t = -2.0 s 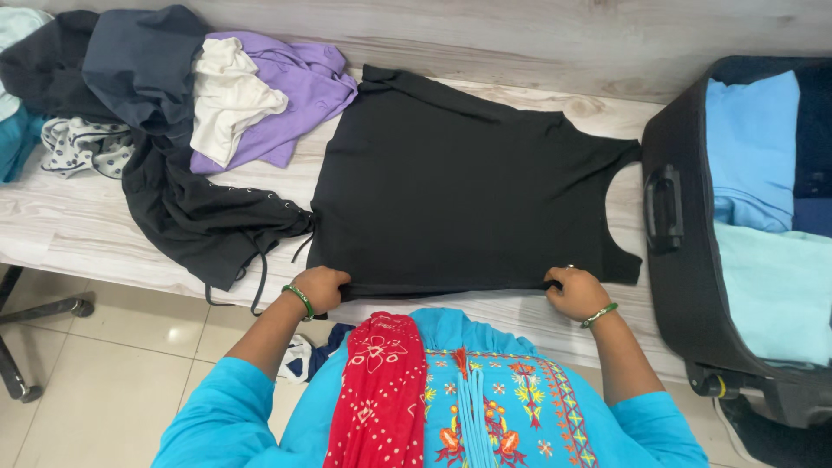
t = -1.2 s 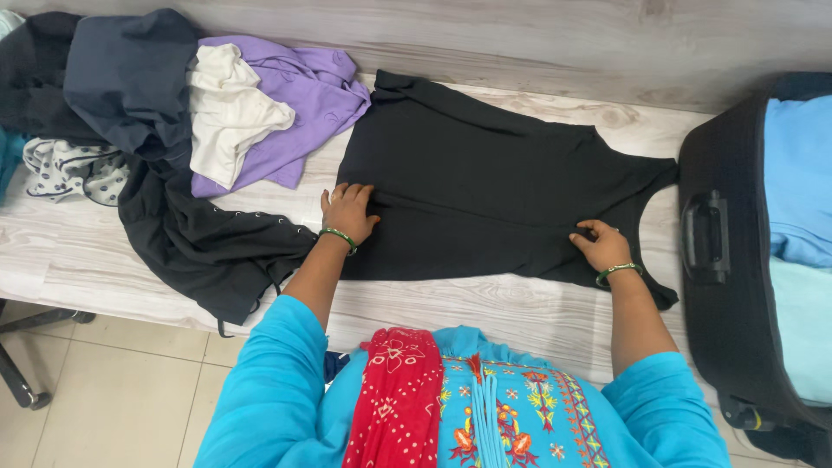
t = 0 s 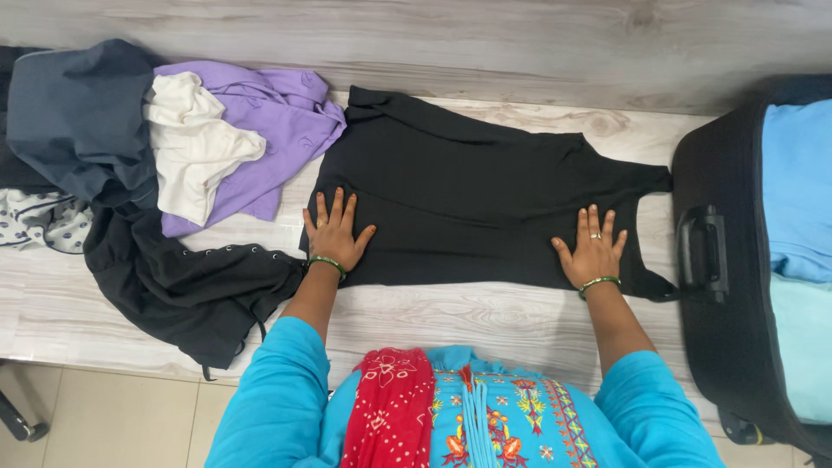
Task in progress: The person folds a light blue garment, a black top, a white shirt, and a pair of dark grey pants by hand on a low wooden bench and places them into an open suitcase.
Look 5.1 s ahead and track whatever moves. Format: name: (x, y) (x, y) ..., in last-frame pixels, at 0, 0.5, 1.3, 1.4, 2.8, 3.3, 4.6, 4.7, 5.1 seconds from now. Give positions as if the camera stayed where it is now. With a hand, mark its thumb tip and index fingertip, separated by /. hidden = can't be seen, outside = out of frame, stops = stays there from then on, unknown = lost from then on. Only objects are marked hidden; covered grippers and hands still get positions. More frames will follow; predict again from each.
black sleeveless top: (474, 200) (476, 212) (481, 218) (481, 222) (471, 244) (450, 243) stops
left hand: (373, 229)/(352, 197) (375, 244)/(355, 213) (385, 111)/(392, 96) (383, 111)/(386, 108) (379, 244)/(367, 229) (344, 243)/(330, 213) (338, 242)/(323, 212) stops
right hand: (553, 240)/(585, 210) (563, 254)/(596, 225) (558, 160)/(557, 128) (559, 159)/(559, 141) (554, 258)/(547, 243) (587, 226)/(585, 219) (603, 230)/(599, 198) (625, 224)/(630, 192) (624, 280)/(629, 256)

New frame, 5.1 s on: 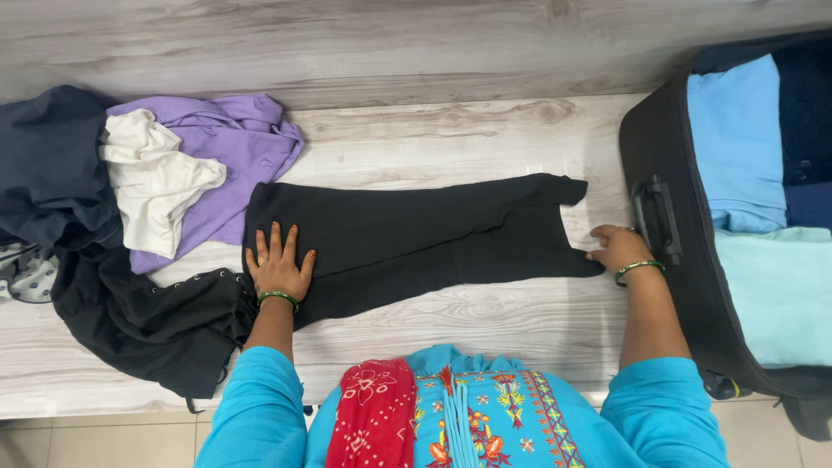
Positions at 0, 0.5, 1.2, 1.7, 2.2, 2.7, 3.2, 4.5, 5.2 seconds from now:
black sleeveless top: (422, 242) (418, 242) (461, 234) (461, 233) (470, 232) (458, 243) (465, 243) (457, 229) (489, 224)
left hand: (311, 253)/(293, 226) (313, 254)/(296, 228) (323, 237)/(303, 219) (333, 233)/(302, 212) (332, 181)/(345, 155) (314, 248)/(317, 247) (329, 248)/(297, 241) (305, 239)/(290, 230) (432, 294)/(446, 275)
right hand: (592, 258)/(594, 234) (514, 227)/(530, 205) (542, 214)/(564, 188) (444, 222)/(444, 196) (456, 193)/(452, 171) (462, 219)/(458, 216) (449, 242)/(439, 219) (474, 202)/(482, 173) (425, 215)/(422, 210)

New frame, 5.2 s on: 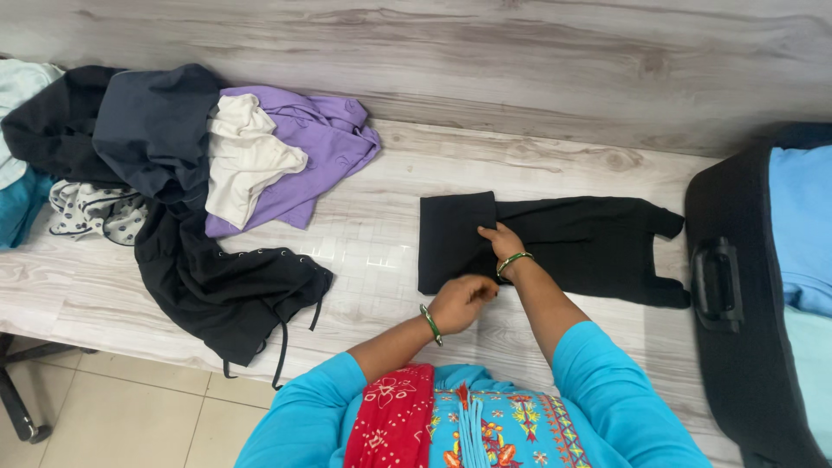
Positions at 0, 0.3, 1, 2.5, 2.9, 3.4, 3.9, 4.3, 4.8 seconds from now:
black sleeveless top: (539, 247) (546, 244) (552, 246) (506, 259) (505, 257) (492, 253) (500, 259) stops
left hand: (478, 302)/(494, 287) (498, 327)/(509, 289) (500, 317)/(508, 303) (454, 245)/(419, 209) (444, 254)/(430, 234) (460, 233)/(448, 189) (478, 275)/(458, 234) (484, 251)/(479, 254) (476, 245)/(482, 250)
right hand: (479, 227)/(474, 222) (476, 207)/(470, 203) (557, 239)/(554, 231) (567, 251)/(575, 231) (476, 257)/(486, 229) (509, 230)/(503, 226) (521, 245)/(531, 236) (525, 249)/(551, 229) (464, 309)/(489, 256)

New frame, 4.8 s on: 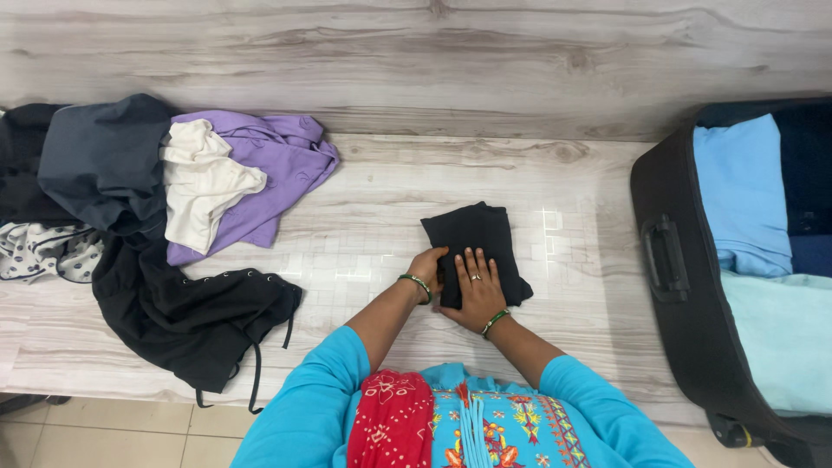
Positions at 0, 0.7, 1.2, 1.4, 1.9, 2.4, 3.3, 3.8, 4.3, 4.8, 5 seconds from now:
black sleeveless top: (473, 254) (464, 259) (475, 266) (473, 261) (471, 266) (488, 270) (827, 277) outside outside outside outside
left hand: (445, 246)/(452, 251) (420, 252)/(397, 233) (449, 278)/(427, 251) (447, 279)/(425, 246) (446, 293)/(443, 246) (479, 304)/(470, 267) (796, 248)/outside outside outside (738, 288)/(728, 247) (629, 273)/(617, 238)
right hand: (439, 310)/(458, 255) (491, 241)/(487, 230) (510, 250)/(506, 248) (498, 263)/(505, 246) (491, 287)/(524, 262) (510, 297)/(543, 279) outside outside outside outside (830, 349)/outside

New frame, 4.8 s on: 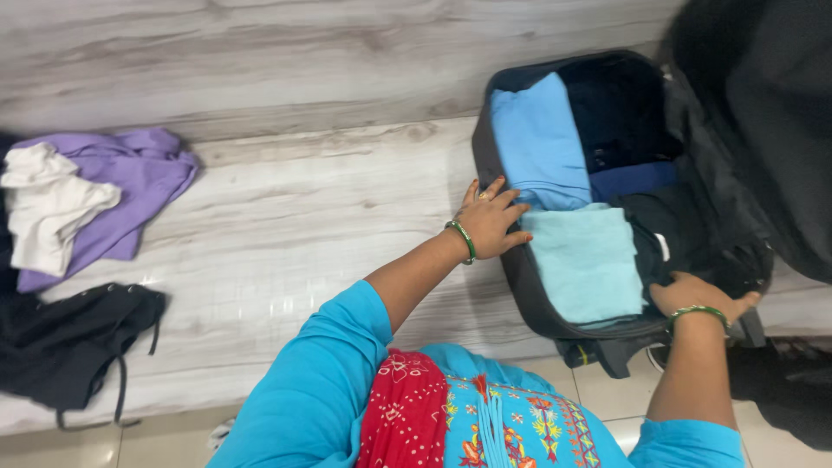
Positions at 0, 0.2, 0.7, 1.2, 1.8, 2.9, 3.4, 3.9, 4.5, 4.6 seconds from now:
white shirt: (52, 208) (52, 208) (52, 208) (52, 208) (93, 215) (282, 282) (322, 281) (330, 232) (347, 220) (347, 229)
left hand: (530, 239)/(526, 208) (445, 240)/(441, 213) (240, 257)/(223, 242) (149, 255)/(128, 244) (182, 227)/(189, 223) (274, 276)/(275, 277) (231, 254)/(246, 243) (323, 292)/(305, 266) (318, 287)/(324, 275) (326, 289)/(336, 276)
right hand: (659, 294)/(678, 278) (653, 291)/(682, 277) (439, 278)/(455, 255) (346, 352)/(356, 306) (347, 350)/(358, 307) (395, 265)/(387, 262) (408, 185)/(416, 192) (405, 250)/(413, 225) (469, 222)/(476, 217) (495, 178)/(505, 173)

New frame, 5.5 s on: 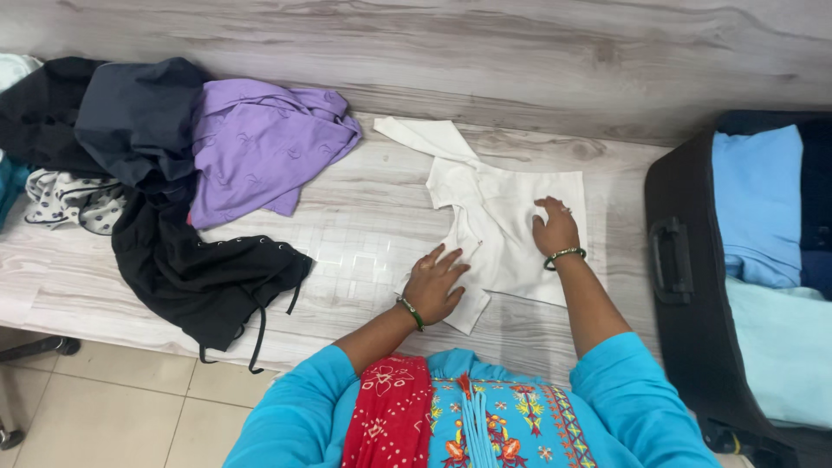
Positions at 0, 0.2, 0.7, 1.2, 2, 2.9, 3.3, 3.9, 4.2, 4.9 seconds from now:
white shirt: (501, 227) (503, 225) (476, 246) (473, 254) (468, 256) (468, 228) (475, 216) (476, 230) (479, 226) (488, 248)
left hand: (458, 291)/(464, 267) (459, 282)/(463, 258) (426, 270)/(414, 266) (432, 253)/(407, 221) (429, 233)/(411, 195) (370, 145)/(368, 137) (412, 158)/(406, 145) (411, 175)/(403, 171) (408, 177)/(404, 161) (441, 251)/(444, 233)
right hand: (535, 218)/(537, 201) (543, 250)/(557, 231) (524, 246)/(533, 226) (515, 270)/(527, 244) (514, 229)/(528, 204) unknown

